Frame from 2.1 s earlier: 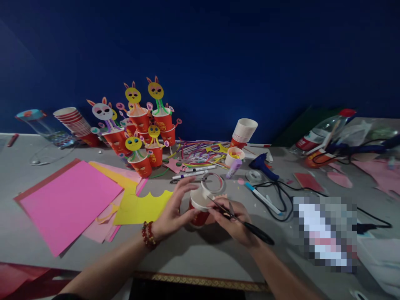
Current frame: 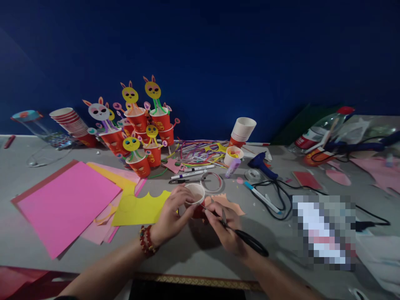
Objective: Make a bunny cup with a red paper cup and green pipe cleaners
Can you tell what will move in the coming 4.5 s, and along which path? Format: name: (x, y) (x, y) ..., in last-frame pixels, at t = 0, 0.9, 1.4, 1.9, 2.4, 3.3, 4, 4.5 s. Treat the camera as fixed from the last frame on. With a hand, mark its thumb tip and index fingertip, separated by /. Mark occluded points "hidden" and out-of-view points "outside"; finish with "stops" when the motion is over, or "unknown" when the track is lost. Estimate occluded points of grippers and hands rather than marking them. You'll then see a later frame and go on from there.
red paper cup: (196, 201) (193, 200) (192, 194) (193, 195) (195, 194) (204, 187) (207, 186) (199, 186)
black-handled scissors: (233, 230) (229, 231) (229, 224) (229, 223) (226, 218) (226, 229) (229, 227) (235, 221)
left hand: (196, 205)/(197, 207) (194, 204)/(196, 206) (194, 203)/(199, 204) (194, 203)/(200, 203) (196, 206)/(205, 204) (198, 203)/(197, 203) (198, 201)/(198, 198) (199, 205)/(201, 197)
right hand: (207, 210)/(203, 219) (205, 212)/(205, 222) (205, 205)/(205, 216) (206, 207)/(203, 216) (208, 202)/(208, 215) (203, 209)/(204, 218) (205, 208)/(206, 218) (206, 203)/(208, 213)

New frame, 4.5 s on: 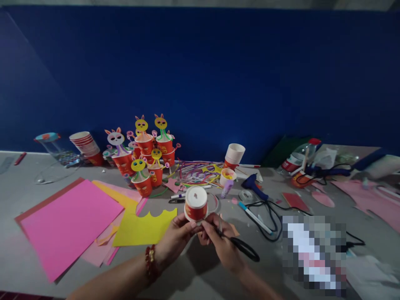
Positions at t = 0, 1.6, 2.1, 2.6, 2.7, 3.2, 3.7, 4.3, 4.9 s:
red paper cup: (196, 205) hidden (183, 229) (192, 222) (191, 225) (192, 215) (189, 216) (186, 217) (185, 221)
black-handled scissors: (227, 238) (236, 251) (226, 245) (229, 235) (229, 235) (232, 241) (228, 238) (225, 250) (227, 255)
right hand: (203, 221)/(204, 231) (210, 235)/(216, 247) (205, 231)/(210, 241) (204, 218)/(211, 231) (205, 218)/(211, 231) (209, 220)/(212, 234) (207, 218)/(209, 234) (203, 227)/(205, 231) (202, 234)/(205, 234)

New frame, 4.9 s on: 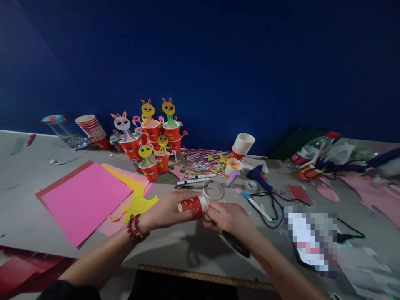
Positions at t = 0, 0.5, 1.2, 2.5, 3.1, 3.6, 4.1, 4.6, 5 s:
red paper cup: (193, 207) (193, 208) (193, 206) (194, 199) (187, 198) (188, 201) (189, 201) (187, 200) (185, 199)
black-handled scissors: (230, 238) (230, 239) (230, 240) (230, 222) (220, 237) (224, 246) (220, 239) (219, 224) (220, 223)
left hand: (194, 212)/(204, 194) (192, 216)/(202, 192) (197, 212)/(203, 192) (190, 223)/(189, 176) (187, 191)/(190, 187) (191, 192)/(193, 191) (193, 197)/(190, 189) (193, 204)/(188, 185) (186, 201)/(184, 182)

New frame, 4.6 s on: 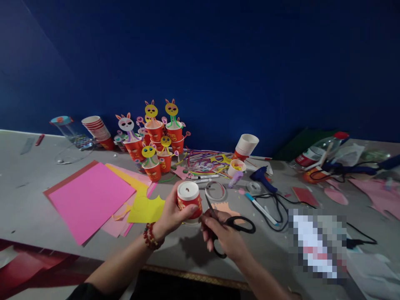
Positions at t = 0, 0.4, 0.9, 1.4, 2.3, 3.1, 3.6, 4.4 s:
red paper cup: (189, 201) (188, 200) (184, 204) (184, 199) (192, 209) (189, 204) stops
black-handled scissors: (222, 226) (223, 224) (222, 223) (222, 226) (229, 257) (222, 233) (227, 259) (222, 229)
left hand: (195, 205)/(190, 185) (189, 201)/(187, 183) (192, 218)/(181, 190) (187, 201)/(180, 184) (196, 202)/(195, 198) (194, 202)/(191, 190) (195, 197)/(194, 194) (196, 202)/(191, 189)
right hand: (201, 214)/(203, 228) (203, 213)/(205, 226) (205, 208)/(203, 226) (202, 211)/(203, 224) (199, 229)/(202, 233) (201, 223)/(205, 239) (202, 229)/(203, 228) (200, 219)/(203, 233)

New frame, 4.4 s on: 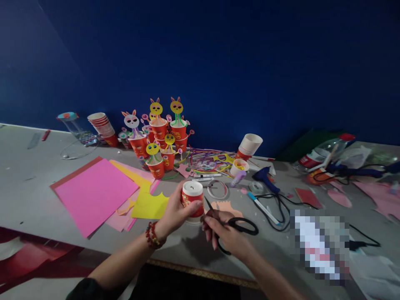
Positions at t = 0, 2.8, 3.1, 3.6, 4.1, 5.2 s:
red paper cup: (193, 199) (200, 197) (195, 201) (201, 199) (198, 196) (172, 181)
black-handled scissors: (225, 226) hidden (249, 214) (238, 212) (251, 221) (254, 221)
left hand: (200, 199)/(195, 187) (198, 199)/(199, 185) (189, 192)/(206, 197) (203, 207)/(202, 188) (201, 204)/(199, 187) (173, 189)/(168, 173)

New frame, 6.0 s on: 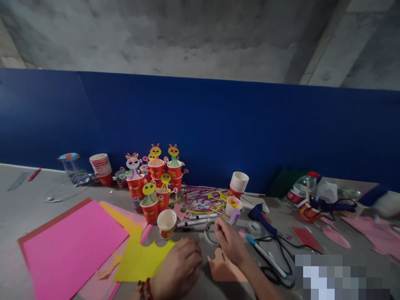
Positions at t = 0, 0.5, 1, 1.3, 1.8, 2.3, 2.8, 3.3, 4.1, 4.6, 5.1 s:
pale striped straw: hidden hidden hidden hidden (190, 187) (210, 215) (197, 234) (201, 188) hidden hidden hidden
left hand: (198, 263)/(204, 265) (209, 287)/(210, 288) (205, 276)/(207, 281) (206, 274)/(209, 278) (209, 287)/(206, 290) (193, 250)/(200, 244) (187, 239)/(191, 239) (198, 256)/(201, 262) (199, 260)/(202, 267) stops
right hand: (217, 228)/(217, 234) (199, 197)/(198, 195) (186, 195)/(186, 190) (187, 195)/(186, 191) (193, 188)/(192, 184) (218, 212)/(218, 211) (209, 231)/(207, 234) (205, 191)/(203, 188) (195, 200)/(194, 195) (194, 200)/(193, 194) (194, 188)/(193, 184)

